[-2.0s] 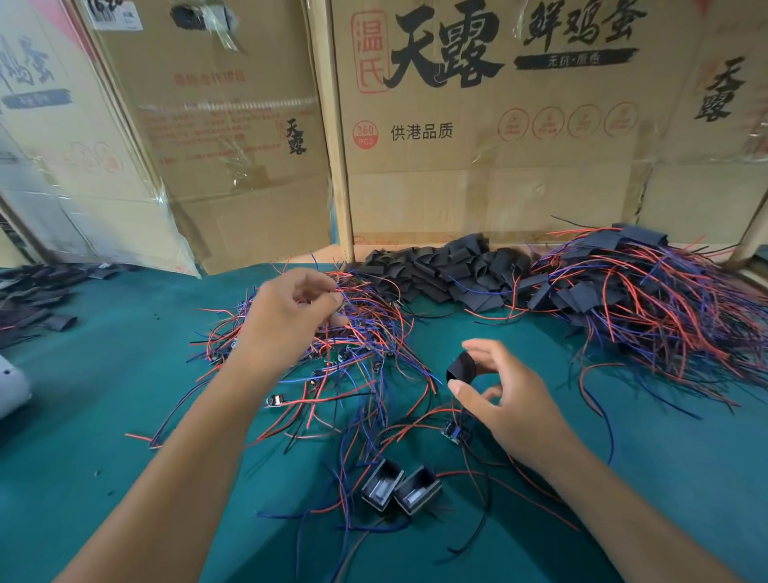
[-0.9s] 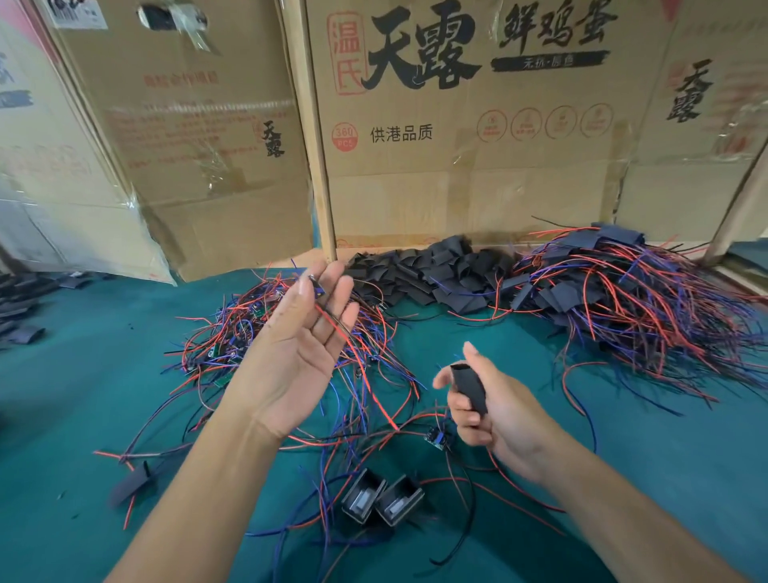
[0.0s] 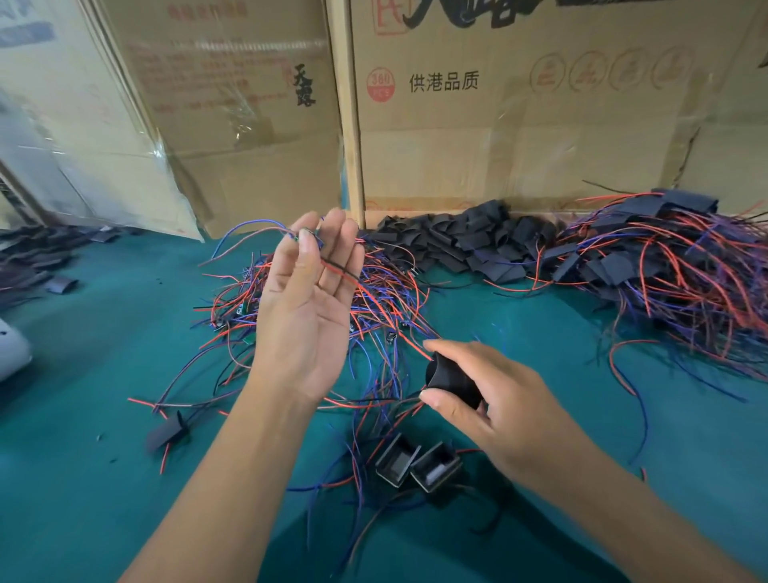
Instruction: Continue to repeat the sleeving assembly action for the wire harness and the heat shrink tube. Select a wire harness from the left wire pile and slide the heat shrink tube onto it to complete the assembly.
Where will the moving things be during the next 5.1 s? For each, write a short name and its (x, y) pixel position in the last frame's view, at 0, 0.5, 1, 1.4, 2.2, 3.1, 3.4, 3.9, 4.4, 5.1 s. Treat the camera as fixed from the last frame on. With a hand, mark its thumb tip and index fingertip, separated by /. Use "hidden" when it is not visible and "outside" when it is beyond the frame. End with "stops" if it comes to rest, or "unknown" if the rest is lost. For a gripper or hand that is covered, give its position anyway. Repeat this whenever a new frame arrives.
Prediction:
black heat shrink tube: (451, 380) (437, 393) (467, 369) (481, 343) (481, 338) (481, 334) (513, 315) (686, 158) (684, 202) (684, 202)
wire harness with small circuit board: (312, 242) (324, 248) (383, 265) (455, 296) (481, 328) (481, 328) (517, 307) (684, 157) (673, 196) (673, 196)
left hand: (312, 237)/(321, 222) (333, 244)/(341, 226) (386, 269)/(396, 252) (448, 303)/(458, 299) (477, 325)/(461, 332) (458, 328)/(444, 342) (455, 325)/(450, 334) (446, 331)/(446, 340) (443, 331)/(450, 341) (464, 362)/(449, 370)
right hand: (427, 390)/(423, 346) (408, 405)/(417, 358) (430, 366)/(457, 350) (455, 349)/(471, 330) (458, 356)/(469, 312) (479, 356)/(480, 331) (506, 322)/(499, 310) (700, 171)/(696, 164) (570, 223)/(577, 209) (476, 270)/(493, 246)

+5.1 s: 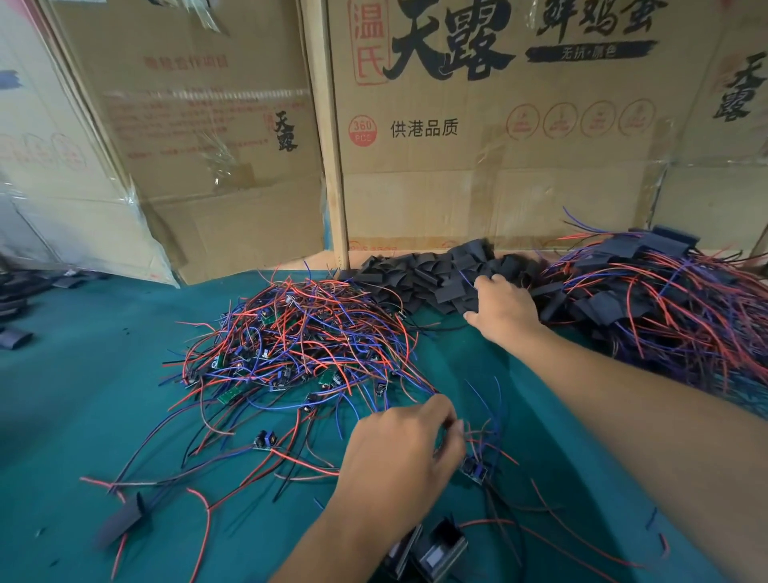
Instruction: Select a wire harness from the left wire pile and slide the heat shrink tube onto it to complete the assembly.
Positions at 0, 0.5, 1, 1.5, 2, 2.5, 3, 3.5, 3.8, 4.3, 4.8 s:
black heat shrink tube: hidden (457, 391) (472, 399) (483, 406) (495, 399) (507, 410) (504, 417) (472, 424) (438, 424) (444, 425) (447, 435)
wire harness with small circuit board: (265, 440) (265, 440) (265, 440) (262, 442) (263, 389) (303, 360) (305, 365) (350, 385) (403, 413) (406, 421) (415, 426)
left hand: (463, 425)/(447, 433) (481, 430)/(460, 387) (486, 452)/(472, 386) (256, 446)/(252, 436) (269, 398)/(259, 387) (308, 369)/(315, 347) (307, 370)/(315, 350) (359, 395)/(355, 374) (417, 431)/(400, 405) (417, 437)/(405, 415) (423, 441)/(411, 429)
right hand: (465, 311)/(481, 287) (444, 406)/(440, 390) (462, 432)/(450, 390) (462, 429)/(459, 416) (474, 412)/(473, 408) (487, 443)/(486, 394) (480, 448)/(480, 397) (454, 450)/(470, 419) (421, 448)/(436, 403) (423, 453)/(429, 396) (421, 463)/(423, 411)

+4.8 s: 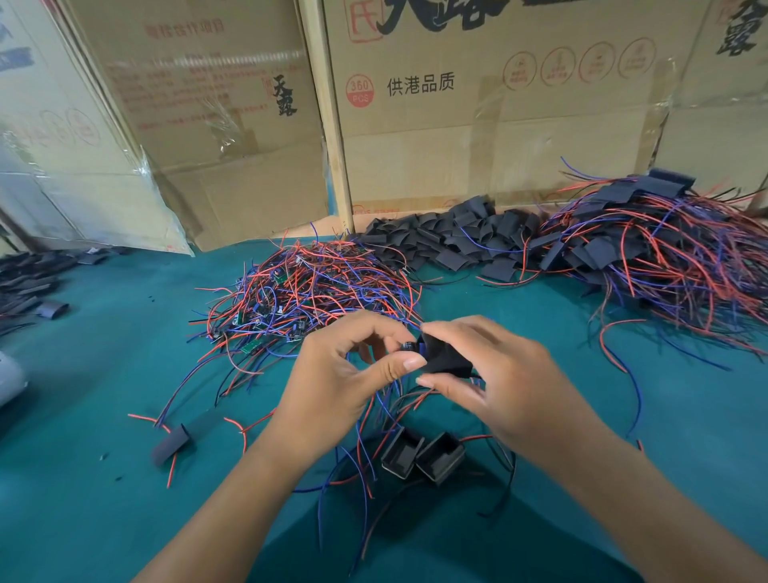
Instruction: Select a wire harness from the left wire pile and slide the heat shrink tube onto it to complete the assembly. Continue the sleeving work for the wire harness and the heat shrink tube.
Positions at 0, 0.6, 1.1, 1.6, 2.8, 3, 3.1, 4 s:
black heat shrink tube: (444, 356) (439, 364) (438, 362) (573, 224) (625, 189) stops
wire harness with small circuit board: (415, 349) (424, 361) (428, 362) (564, 222) (622, 191) stops
left hand: (422, 355)/(412, 347) (418, 360)/(412, 355) (391, 342)/(392, 351) (350, 331)/(356, 341) (350, 350)/(351, 352) (357, 351)/(357, 347) (357, 352)/(357, 345) (300, 329)/(304, 334)
right hand: (421, 377)/(423, 337) (424, 388)/(421, 342) (444, 379)/(440, 356) (572, 228)/(563, 216) (539, 247)/(538, 248) (521, 235)/(511, 242) (518, 239)/(509, 245) (481, 309)/(461, 319)

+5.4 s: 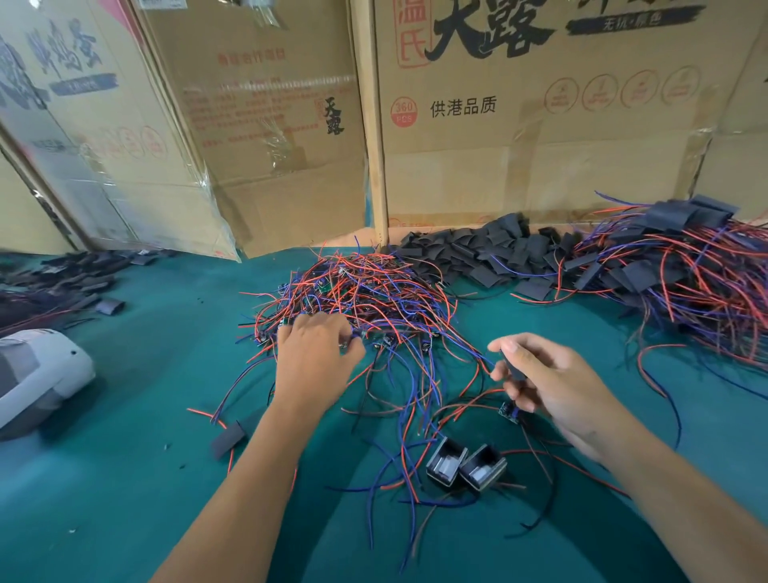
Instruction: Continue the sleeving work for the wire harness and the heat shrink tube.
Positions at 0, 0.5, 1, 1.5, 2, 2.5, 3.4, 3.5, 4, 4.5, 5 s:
black heat shrink tube: (516, 370) (515, 378) (523, 369) (520, 360) (445, 416) (448, 409) (501, 362) (500, 367) (500, 365) (498, 368) (493, 368)
wire harness with small circuit board: (348, 339) (328, 299) (358, 277) (353, 274) (326, 268) (348, 273) (467, 351) (472, 359) (485, 362) stops
left hand: (356, 335)/(346, 342) (330, 307)/(318, 305) (366, 291)/(364, 273) (361, 285)/(353, 273) (339, 271)/(328, 267) (363, 279)/(354, 272) (471, 357)/(471, 346) (472, 364)/(477, 356) (475, 367)/(472, 363) (478, 367)/(468, 372) (475, 367)/(468, 369)
right hand: (504, 342)/(489, 351) (496, 349)/(489, 361) (498, 349)/(493, 361) (493, 347)/(482, 353) (450, 386)/(411, 416) (458, 377)/(410, 401) (472, 373)/(479, 354) (473, 379)/(477, 355) (473, 379)/(482, 356) (475, 383)/(478, 355) (481, 382)/(471, 344)

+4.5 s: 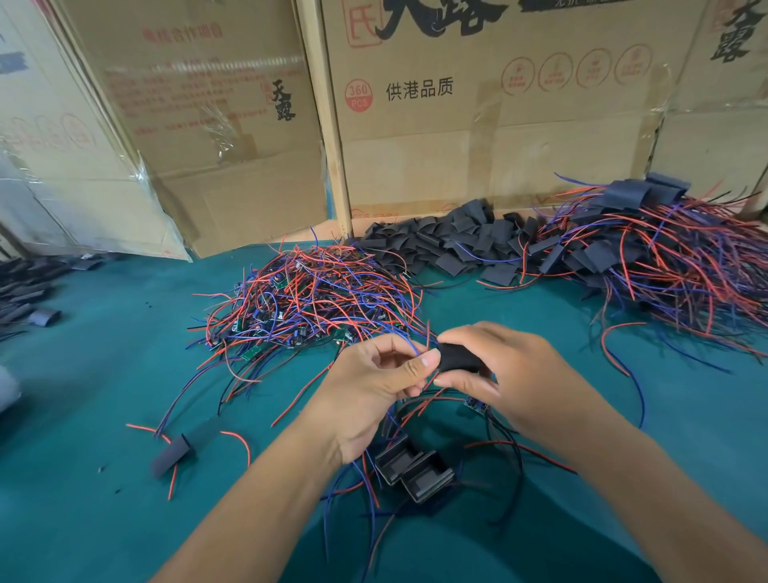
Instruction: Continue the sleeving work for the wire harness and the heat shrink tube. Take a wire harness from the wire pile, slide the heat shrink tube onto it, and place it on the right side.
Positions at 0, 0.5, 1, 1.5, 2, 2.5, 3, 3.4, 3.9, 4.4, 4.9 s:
black heat shrink tube: (458, 358) (454, 358) (450, 362) (469, 336) (577, 165) (620, 196) stops
wire harness with small circuit board: (443, 357) (442, 357) (441, 361) (461, 335) (570, 167) (616, 196) stops
black heat shrink tube: (499, 274) (499, 274) (499, 274) (499, 274) (499, 274) (499, 274) (499, 274) (493, 274) (450, 266) (425, 382) (433, 374)
left hand: (437, 359)/(428, 364) (434, 359)/(428, 361) (438, 365)/(428, 371) (437, 346)/(450, 341) (417, 335)/(434, 330) (414, 329)/(422, 332) (382, 328)/(394, 332) (387, 328)/(398, 333) (405, 342)/(408, 341) (435, 379)/(443, 355) (453, 390)/(439, 297)
right hand: (435, 376)/(439, 346) (442, 374)/(431, 334) (438, 375)/(427, 336) (464, 351)/(462, 334) (584, 176)/(584, 163) (663, 175)/(666, 171) (487, 282)/(521, 275) (495, 266)/(515, 262) (459, 258)/(459, 267) (424, 371)/(430, 380) (428, 360)/(440, 362)

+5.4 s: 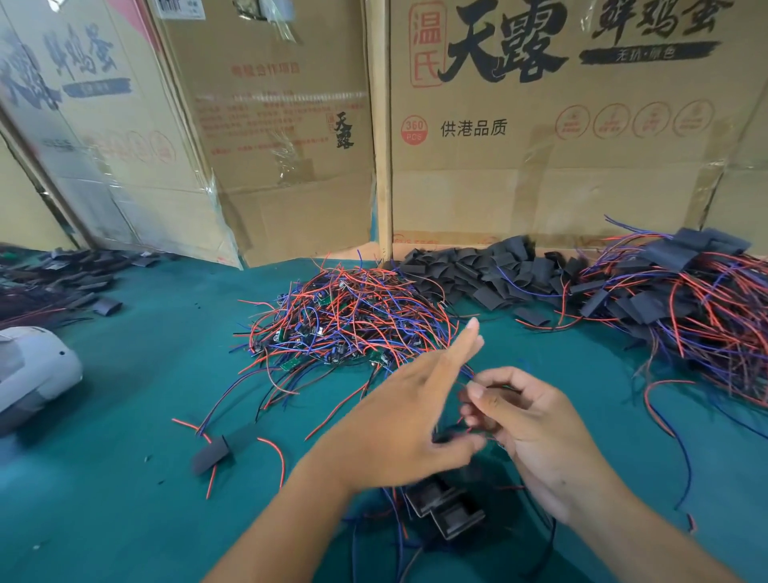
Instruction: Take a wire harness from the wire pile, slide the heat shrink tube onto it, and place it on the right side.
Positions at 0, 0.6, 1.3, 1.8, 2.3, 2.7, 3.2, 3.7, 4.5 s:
black heat shrink tube: (480, 423) (515, 492) (521, 465) (523, 463) (526, 449) (477, 411) (473, 393) (475, 412) (433, 455)
wire harness with small circuit board: hidden hidden hidden (343, 344) (310, 287) (388, 321) (415, 339) (423, 345) (336, 294)
left hand: (482, 440)/(477, 326) (282, 360)/(277, 358) (301, 353)/(288, 357) (347, 338)/(327, 367) (312, 290)/(350, 289) (396, 337)/(409, 320) (429, 350)/(454, 331) (433, 355)/(454, 339) (352, 309)/(366, 284)
right hand: (470, 391)/(467, 389) (491, 465)/(522, 443) (484, 485)/(505, 462) (488, 475)/(507, 466) (494, 458)/(515, 453) (483, 412)/(502, 417) (480, 409)/(462, 378) (455, 432)/(455, 406) (425, 484)/(428, 448)

